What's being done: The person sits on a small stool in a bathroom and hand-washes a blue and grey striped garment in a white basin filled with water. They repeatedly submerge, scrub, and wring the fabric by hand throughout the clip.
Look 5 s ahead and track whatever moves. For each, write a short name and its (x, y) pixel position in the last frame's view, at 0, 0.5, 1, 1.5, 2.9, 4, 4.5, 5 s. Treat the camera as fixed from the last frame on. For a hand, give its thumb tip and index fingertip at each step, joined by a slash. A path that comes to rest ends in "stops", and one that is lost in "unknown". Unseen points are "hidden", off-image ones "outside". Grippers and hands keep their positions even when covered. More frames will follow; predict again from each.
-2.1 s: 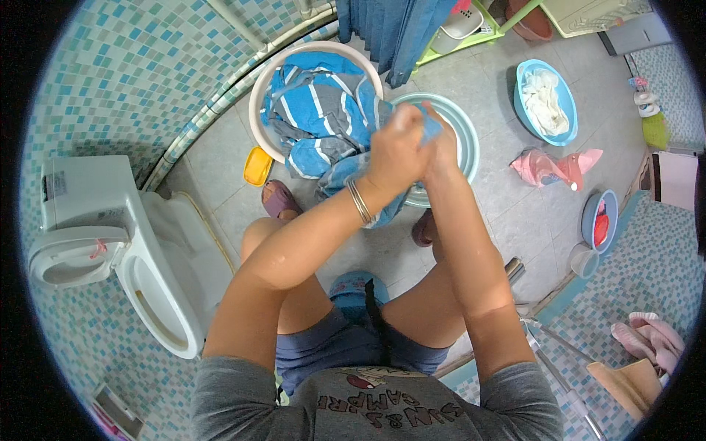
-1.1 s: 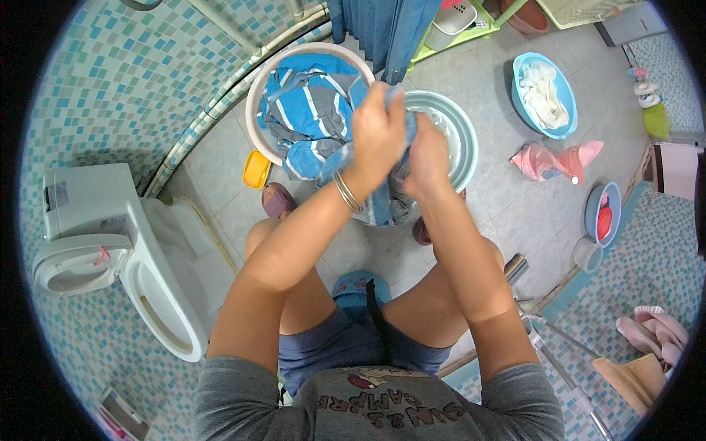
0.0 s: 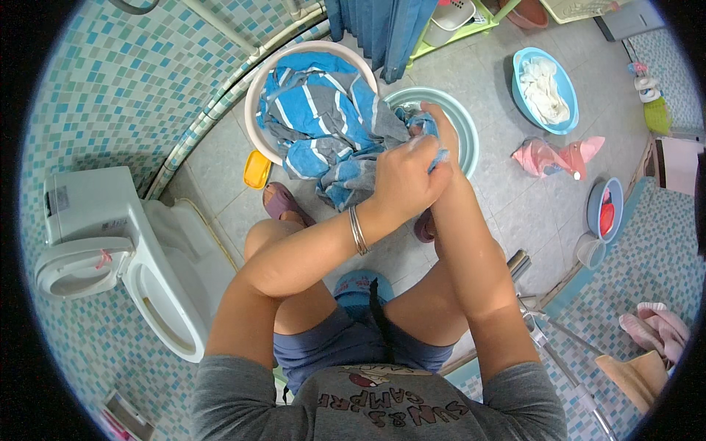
blue and grey striped garment: (342, 131) (339, 130) (337, 130) (335, 130) (369, 134) (337, 131) stops
left hand: (437, 150)/(426, 148) (425, 137)/(419, 136) (420, 124)/(412, 126) (402, 112)/(400, 115) (369, 130)/(372, 126) (413, 111)/(402, 117) (432, 127)/(422, 129) (421, 109)/(412, 120)
right hand: (421, 111)/(408, 113) (423, 108)/(409, 112) (418, 108)/(404, 118) (417, 111)/(401, 116) (469, 80)/(447, 86) (414, 107)/(400, 108) (424, 96)/(412, 106) (409, 109)/(399, 116)

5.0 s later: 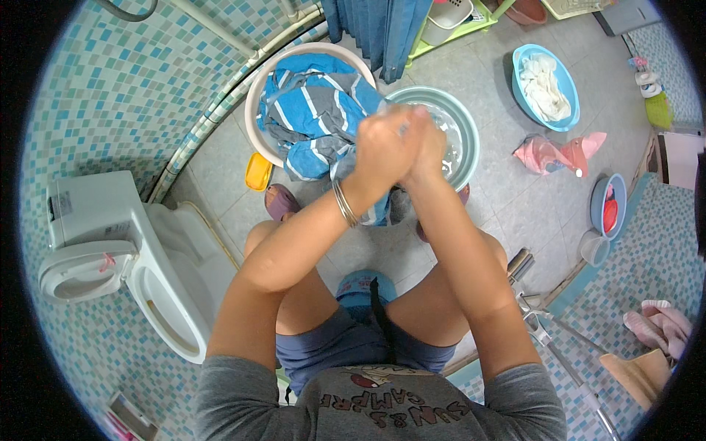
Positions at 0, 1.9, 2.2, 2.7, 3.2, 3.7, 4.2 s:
blue and grey striped garment: (335, 131) (358, 124) (362, 132) (330, 133) (337, 133) stops
left hand: (419, 109)/(411, 121) (382, 172)/(367, 138) (374, 137)/(377, 129) (389, 103)/(383, 113) (404, 107)/(392, 97) (402, 112)/(399, 105) (405, 122)/(405, 117)
right hand: (408, 109)/(398, 117) (437, 101)/(429, 95) (461, 88)/(445, 92) (406, 107)/(394, 117) (414, 105)/(400, 113) stops

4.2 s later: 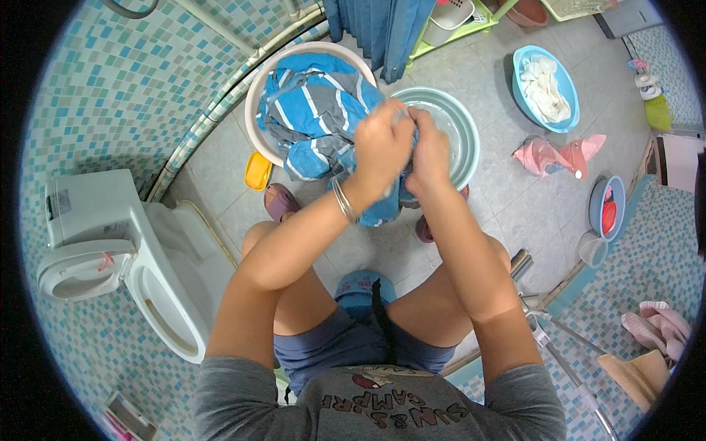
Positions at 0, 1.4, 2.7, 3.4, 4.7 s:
blue and grey striped garment: (336, 131) (365, 125) (345, 131) (331, 129) (341, 128)
left hand: (406, 122)/(405, 117) (379, 141)/(369, 132) (426, 128)/(410, 113) (407, 113)/(397, 112) (440, 146)/(420, 140)
right hand: (417, 110)/(400, 118) (470, 89)/(458, 98) (433, 99)/(421, 102) (420, 111)/(404, 117) (435, 102)/(419, 110)

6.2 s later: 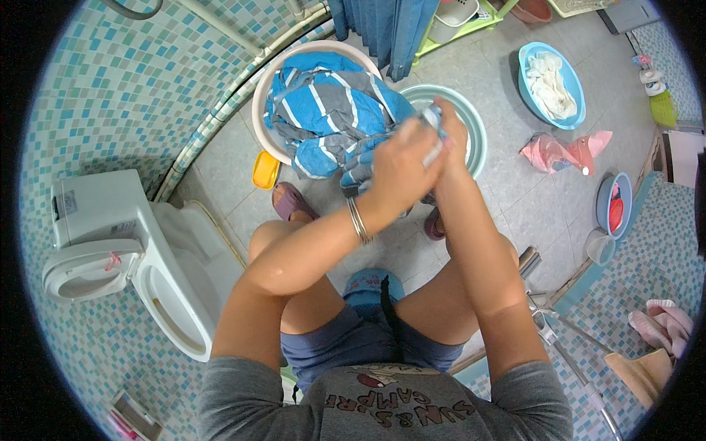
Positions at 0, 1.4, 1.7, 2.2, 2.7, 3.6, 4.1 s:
blue and grey striped garment: (347, 127) (344, 125) (386, 146) (380, 134) (330, 123) (339, 123) (342, 125)
left hand: (440, 135)/(425, 136) (421, 106)/(413, 111) (418, 128)/(399, 105) (381, 134)/(379, 126) (378, 87)/(376, 92) (415, 99)/(402, 98) (422, 111)/(411, 112)
right hand: (436, 103)/(420, 112) (427, 107)/(435, 89) (427, 133)/(428, 120) (458, 92)/(438, 94) (408, 118)/(401, 115) (425, 110)/(411, 117) (429, 105)/(415, 114)

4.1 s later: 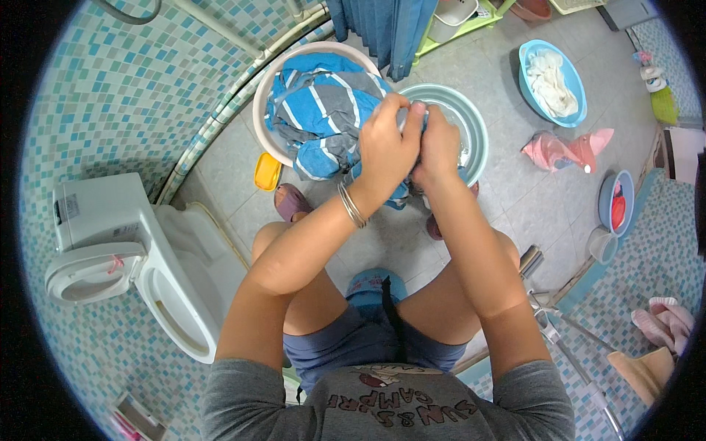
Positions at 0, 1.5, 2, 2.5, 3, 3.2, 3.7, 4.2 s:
blue and grey striped garment: (343, 126) (373, 130) (332, 123) (342, 124) (346, 124) (349, 126) (340, 126) (377, 129)
left hand: (422, 111)/(412, 112) (369, 118)/(370, 112) (373, 90)/(376, 105) (421, 107)/(409, 97) (420, 107)/(407, 104) (427, 114)/(414, 117) (406, 89)/(396, 97) (384, 160)/(362, 128)
right hand: (430, 105)/(416, 114) (436, 88)/(429, 84) (408, 119)/(397, 120) (429, 105)/(417, 109) (432, 103)/(418, 105) (430, 103)/(418, 110) (419, 108)/(403, 114) (485, 84)/(466, 86)

